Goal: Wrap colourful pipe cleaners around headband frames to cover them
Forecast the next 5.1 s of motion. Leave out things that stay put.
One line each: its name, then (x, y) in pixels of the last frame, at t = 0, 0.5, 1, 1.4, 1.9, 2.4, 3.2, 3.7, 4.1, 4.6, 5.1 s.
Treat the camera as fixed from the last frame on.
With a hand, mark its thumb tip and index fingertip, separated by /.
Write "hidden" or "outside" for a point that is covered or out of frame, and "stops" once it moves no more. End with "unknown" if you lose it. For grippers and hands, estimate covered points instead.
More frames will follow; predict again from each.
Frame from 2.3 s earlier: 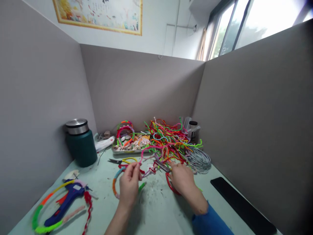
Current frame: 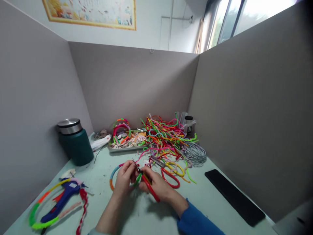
red and yellow pliers: (147, 182) (148, 180) (149, 179) (168, 158) (168, 162) stops
multicoloured wrapped headband: (112, 175) (112, 174) (113, 173) (112, 173) (112, 174) (112, 175) (113, 175) (124, 162) (126, 161) (128, 159) (129, 159)
left hand: (137, 163)/(135, 170) (140, 165)/(138, 172) (139, 165)/(138, 171) (140, 163)/(141, 165) (142, 164)/(144, 175) (144, 167)/(143, 174) (137, 180)/(141, 177) (141, 165)/(141, 168) (138, 163)/(137, 165) (137, 165)/(133, 164) (137, 166)/(134, 162)
right hand: (138, 188)/(139, 176) (140, 181)/(140, 176) (140, 179)/(140, 178) (170, 159)/(170, 154) (145, 165)/(142, 167) (148, 163)/(147, 168) (150, 160)/(150, 165) stops

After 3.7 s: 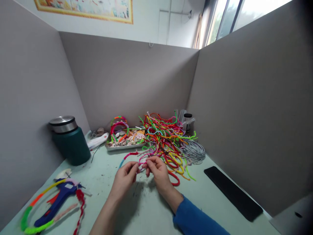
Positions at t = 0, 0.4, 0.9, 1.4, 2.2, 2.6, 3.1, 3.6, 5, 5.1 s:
multicoloured wrapped headband: (122, 161) (125, 160) (127, 158) (127, 158) (121, 162) (121, 162) (121, 162) (126, 160) (119, 170) (119, 170)
left hand: (140, 164)/(141, 167) (137, 162)/(136, 164) (136, 164)/(132, 163) (136, 165)/(133, 161) (139, 165)/(137, 164) (138, 164)/(137, 166) (138, 165)/(136, 166) (139, 163)/(139, 167) (141, 173)/(144, 172) (141, 173)/(144, 171)
right hand: (148, 160)/(147, 161) (148, 161)/(148, 162) (150, 160)/(149, 161) (149, 160)/(149, 162) (148, 162)/(148, 162) (146, 164)/(146, 164) (145, 164)/(146, 165) (144, 165)/(145, 166) (141, 169)/(141, 170) (141, 170)/(140, 171)

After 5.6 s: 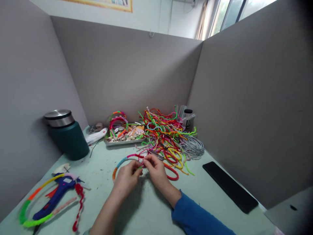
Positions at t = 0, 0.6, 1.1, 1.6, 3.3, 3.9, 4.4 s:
left hand: (142, 169)/(142, 169) (143, 166)/(141, 168) (141, 166)/(142, 170) (141, 165)/(141, 165) (138, 161)/(138, 164) unknown
right hand: (145, 160)/(144, 161) (144, 162)/(143, 163) (143, 164)/(141, 166) (144, 165)/(142, 166) (142, 165)/(141, 167) (143, 166)/(141, 161) (141, 164)/(142, 166)

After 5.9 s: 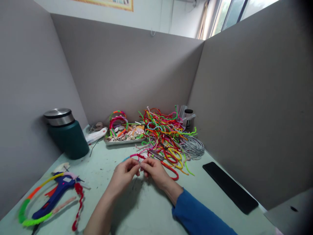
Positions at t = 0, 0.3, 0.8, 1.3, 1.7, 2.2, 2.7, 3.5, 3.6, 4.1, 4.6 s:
multicoloured wrapped headband: (125, 159) (119, 163) (117, 164) (120, 161) (128, 156) (125, 158) (124, 159) (121, 159) (122, 159) (121, 160) (120, 161)

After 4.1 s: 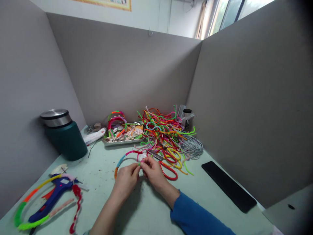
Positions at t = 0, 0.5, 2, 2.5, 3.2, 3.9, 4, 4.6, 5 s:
multicoloured wrapped headband: (120, 161) (119, 162) (124, 161) (128, 159) (130, 169) (144, 152) (143, 152) (141, 157) (139, 157)
left hand: (140, 165)/(141, 175) (141, 167)/(143, 173) (139, 165)/(139, 171) (134, 161)/(132, 162) (113, 157)/(120, 164) (130, 155)/(133, 158) (128, 155)/(131, 158) (136, 159)/(136, 157) (134, 158)/(135, 158)
right hand: (141, 163)/(142, 165) (142, 164)/(143, 165) (142, 168)/(137, 168) (150, 155)/(147, 156) (136, 173)/(133, 169) (151, 151)/(147, 149) (149, 153)/(147, 153) (146, 158)/(143, 157) (145, 159)/(143, 156)

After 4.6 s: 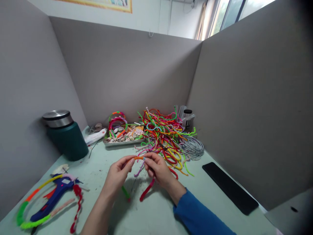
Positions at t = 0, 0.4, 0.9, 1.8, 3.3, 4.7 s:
multicoloured wrapped headband: (141, 158) (140, 158) (141, 151) (138, 149) (142, 137) (134, 157)
left hand: (136, 159)/(137, 157) (135, 158)/(135, 159) (130, 157)/(132, 158) (125, 154)/(127, 157) (135, 159)/(133, 161) (126, 158)/(128, 160)
right hand: (146, 159)/(144, 158) (145, 159)/(143, 157) (150, 154)/(150, 158) (150, 154)/(147, 157) (145, 158)/(145, 160) (143, 164)/(141, 165)

